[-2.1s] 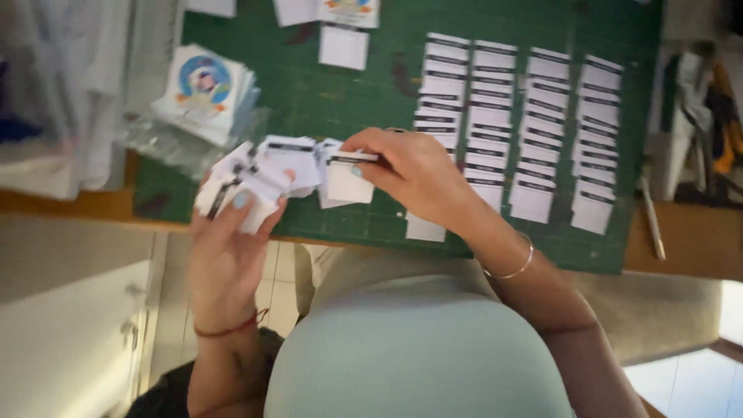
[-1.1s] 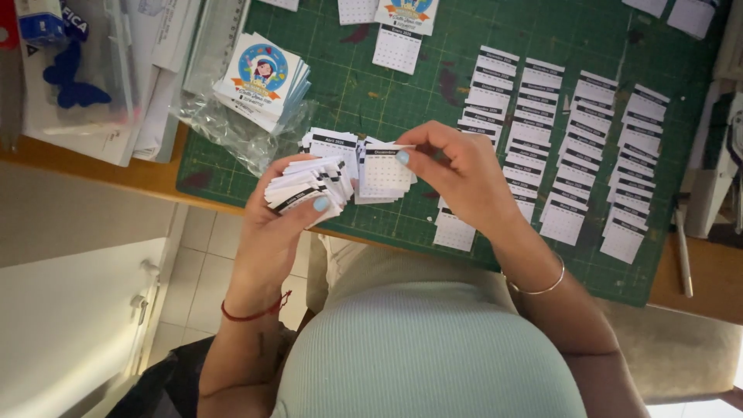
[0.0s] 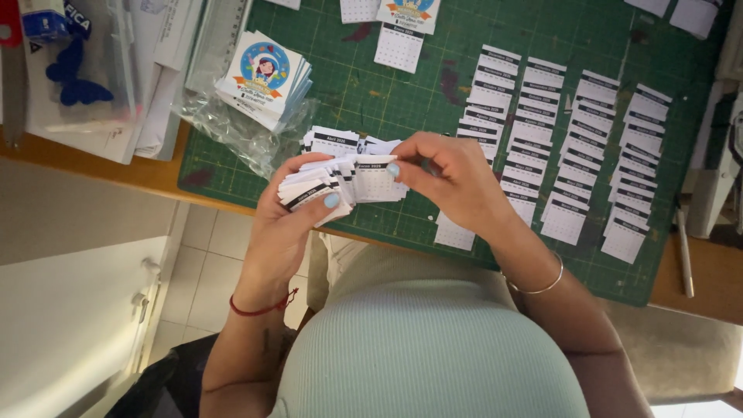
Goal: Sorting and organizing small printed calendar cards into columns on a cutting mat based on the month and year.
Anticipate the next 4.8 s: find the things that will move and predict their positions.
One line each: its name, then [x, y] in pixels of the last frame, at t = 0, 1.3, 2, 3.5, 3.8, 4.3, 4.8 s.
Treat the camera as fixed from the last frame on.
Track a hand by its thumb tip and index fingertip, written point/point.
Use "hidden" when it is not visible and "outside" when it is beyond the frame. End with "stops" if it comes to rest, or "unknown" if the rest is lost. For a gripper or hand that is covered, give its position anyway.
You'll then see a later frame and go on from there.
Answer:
fanned bunch of calendar cards: [316, 190] [322, 192] [317, 188] [281, 186] [295, 186] [314, 191] [305, 203]
Marzo calendar card: hidden hidden hidden hidden [348, 179] [373, 191] [376, 186]
left hand: [341, 197]/[326, 156] [342, 205]/[326, 163] [332, 203]/[313, 162] [304, 189]/[282, 153] [315, 190]/[297, 153] [336, 199]/[319, 161] [320, 221]/[309, 176]
right hand: [398, 165]/[388, 167] [401, 167]/[386, 168] [391, 172]/[381, 173] [404, 159]/[399, 161] [399, 159]/[407, 158] [390, 169]/[385, 173] [398, 164]/[399, 171]

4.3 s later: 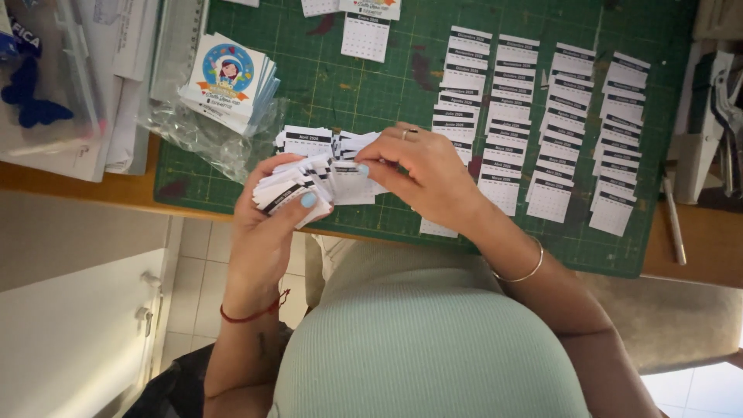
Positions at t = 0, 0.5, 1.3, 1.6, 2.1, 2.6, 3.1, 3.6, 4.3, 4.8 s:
fanned bunch of calendar cards: [294, 189] [284, 202] [298, 200] [298, 189] [301, 198] [310, 197] [312, 201] [303, 199] [296, 198] [263, 189]
Marzo calendar card: [352, 183] [356, 179] [364, 167] [364, 167] [364, 167] [364, 167] [364, 167] [364, 167] hidden hidden
small calendar card: hidden hidden hidden hidden hidden hidden [353, 190] [368, 184] [364, 164] hidden
left hand: [316, 196]/[296, 158] [302, 219]/[286, 174] [306, 223]/[300, 179] [301, 198]/[297, 160] [305, 210]/[294, 170] [310, 205]/[309, 168] [330, 215]/[321, 175] [326, 213]/[311, 169] [318, 214]/[304, 169] [279, 203]/[261, 163]
right hand: [367, 160]/[362, 165] [375, 154]/[377, 161] [447, 325]/[420, 307] [399, 371]/[388, 339] outside/[385, 382] [405, 330]/[383, 319] [368, 173]/[348, 170] [384, 167]/[372, 169] [388, 150]/[380, 150] [378, 152]/[384, 149]

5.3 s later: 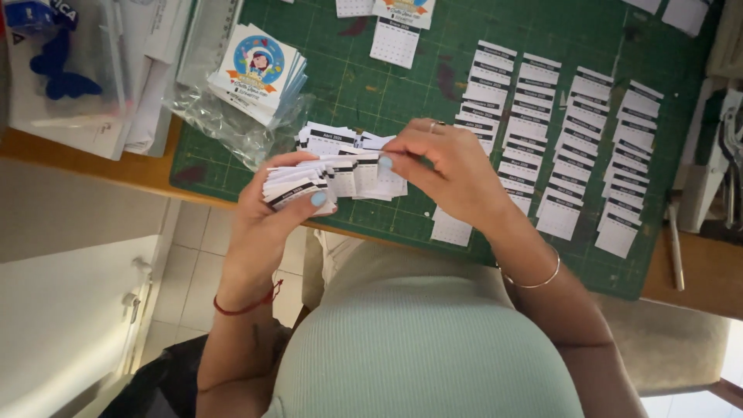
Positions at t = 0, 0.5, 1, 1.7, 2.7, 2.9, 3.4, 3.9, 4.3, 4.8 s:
fanned bunch of calendar cards: [308, 185] [284, 179] [297, 187] [317, 228] [333, 227] [339, 228] [327, 231] [330, 229] [334, 230] [337, 229]
small calendar card: [368, 171] [377, 169] [379, 171] [377, 169] [377, 169] [377, 169] [369, 171] [375, 173] [375, 186] [375, 186]
left hand: [325, 198]/[311, 155] [302, 194]/[286, 152] [314, 205]/[301, 162] [319, 246]/[335, 215] [332, 242]/[350, 209] [338, 245]/[355, 212] [316, 247]/[343, 223] [314, 246]/[346, 222] [322, 245]/[348, 221] [321, 244]/[351, 220]
right hand: [389, 153]/[384, 160] [406, 155]/[409, 159] [398, 156]/[412, 151] [424, 180]/[430, 181] [436, 186]/[423, 168] [423, 181]/[409, 159] [371, 197]/[365, 116] [369, 201]/[376, 109] [425, 169]/[410, 113] [426, 174]/[409, 118]

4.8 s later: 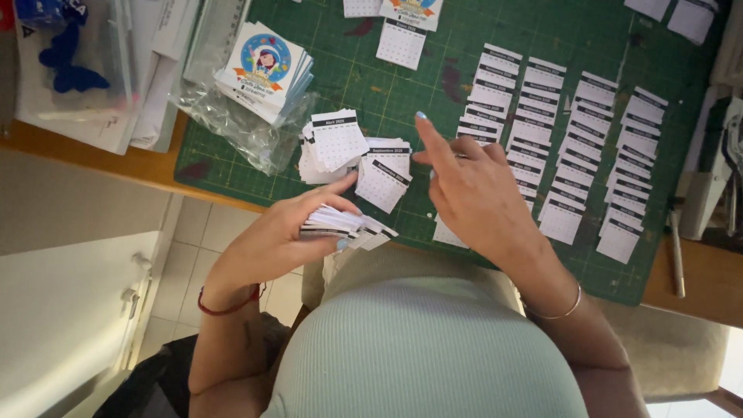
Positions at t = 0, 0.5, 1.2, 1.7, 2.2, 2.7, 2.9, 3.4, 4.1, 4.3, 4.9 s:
fanned bunch of calendar cards: [344, 228] [346, 226] [347, 228] [319, 225] [280, 216] [283, 216] [282, 216] [278, 233] [315, 195] [315, 194] [329, 220]
small calendar card: [382, 186] [382, 186] [386, 185] [389, 171] [379, 184] [379, 188] [379, 188] [374, 174] hidden hidden hidden
Abril calendar card: [340, 139] [339, 138] [341, 139] [340, 137] [337, 140] [326, 147] stops
Enero calendar card: hidden hidden hidden hidden hidden hidden hidden hidden [375, 193] [380, 184] [383, 163]
left hand: [327, 243]/[358, 219] [333, 243]/[360, 218] [332, 244]/[361, 221] [316, 239]/[333, 213] [271, 236]/[293, 207] [274, 236]/[298, 205] [269, 237]/[295, 207] [275, 252]/[293, 226] [327, 208]/[324, 171] [335, 211]/[330, 166] [338, 240]/[352, 202]
right hand: [433, 175]/[418, 119] [437, 181]/[413, 130] [409, 180]/[412, 118] [408, 156]/[399, 110] [380, 148]/[376, 148] [371, 156]/[366, 160] [382, 153]/[370, 150] [386, 193]/[365, 134] [401, 173]/[374, 161] [385, 172]/[385, 173] [403, 148]/[410, 140]

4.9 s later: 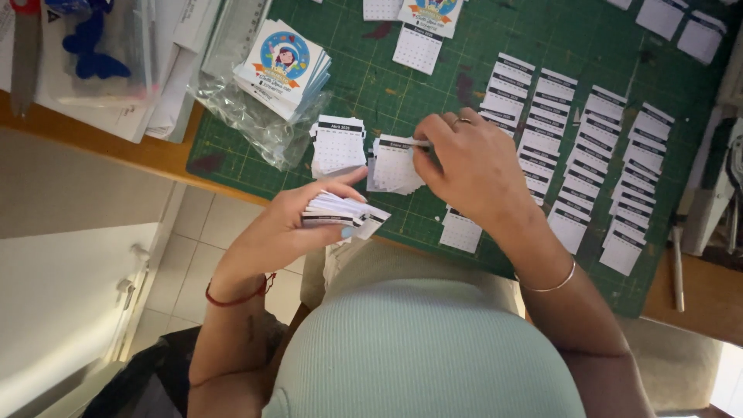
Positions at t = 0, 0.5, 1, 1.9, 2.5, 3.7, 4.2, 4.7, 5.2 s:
fanned bunch of calendar cards: [341, 216] [352, 220] [337, 219] [306, 178] [365, 222] [373, 227] [393, 206] [426, 220] [438, 237]
Enero calendar card: [396, 163] [397, 167] [397, 167] [397, 167] [395, 160] [595, 224] [513, 251] [503, 243] [500, 246]
Octubre calendar card: hidden hidden hidden hidden hidden hidden hidden [457, 230] [475, 250]
left hand: [349, 235]/[365, 199] [356, 239]/[373, 207] [337, 238]/[359, 210] [308, 185]/[307, 148] [362, 238]/[388, 215] [374, 242]/[395, 217] [398, 221]/[399, 186] [436, 232]/[441, 205] [458, 260]/[470, 221]
right hand: [416, 148]/[423, 141] [434, 178]/[436, 179] [429, 161]/[434, 154] [507, 407]/[498, 399] [405, 154]/[415, 134] [642, 225]/[617, 216] [538, 245]/[529, 240] [520, 235]/[530, 222] [494, 243]/[479, 245]

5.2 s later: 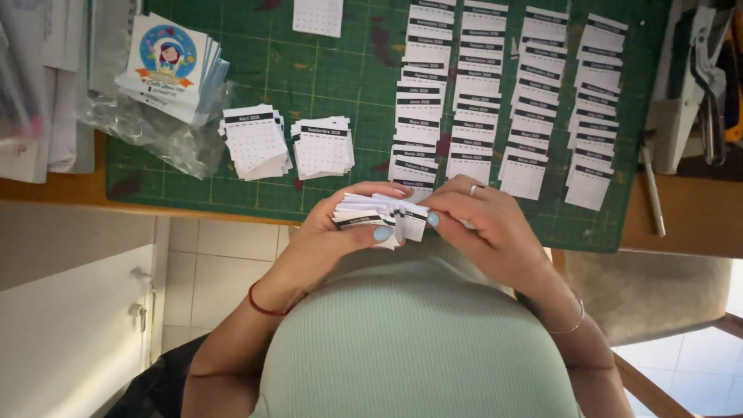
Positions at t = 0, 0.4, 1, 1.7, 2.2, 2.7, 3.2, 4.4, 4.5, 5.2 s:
fanned bunch of calendar cards: [371, 218] [371, 215] [384, 216] [233, 190] [247, 178] [310, 189] [329, 191] [324, 197] [326, 195] [311, 191]
Octubre calendar card: [414, 223] [436, 202] [556, 202] [409, 179] [324, 151] [322, 145] stops
small calendar card: hidden hidden hidden hidden hidden [351, 169] [389, 156] [375, 157] [379, 151] [394, 132]
Octubre calendar card: hidden hidden hidden hidden hidden hidden hidden [365, 180] [370, 176] [383, 167]
left hand: [395, 238]/[404, 193] [392, 237]/[396, 189] [397, 231]/[401, 188] [244, 206]/[227, 164] [254, 188]/[244, 149] [330, 198]/[320, 152] [341, 205]/[333, 157] [340, 211]/[332, 167] [338, 211]/[330, 169] [324, 203]/[316, 161]
right hand: [433, 212]/[419, 217] [459, 196]/[456, 201] [583, 206]/[577, 207] [441, 172]/[444, 177] [348, 133]/[367, 142] [383, 157]/[367, 158] [415, 148]/[409, 150] [393, 173]/[385, 172] [395, 168]/[389, 167] [409, 155]/[397, 148]

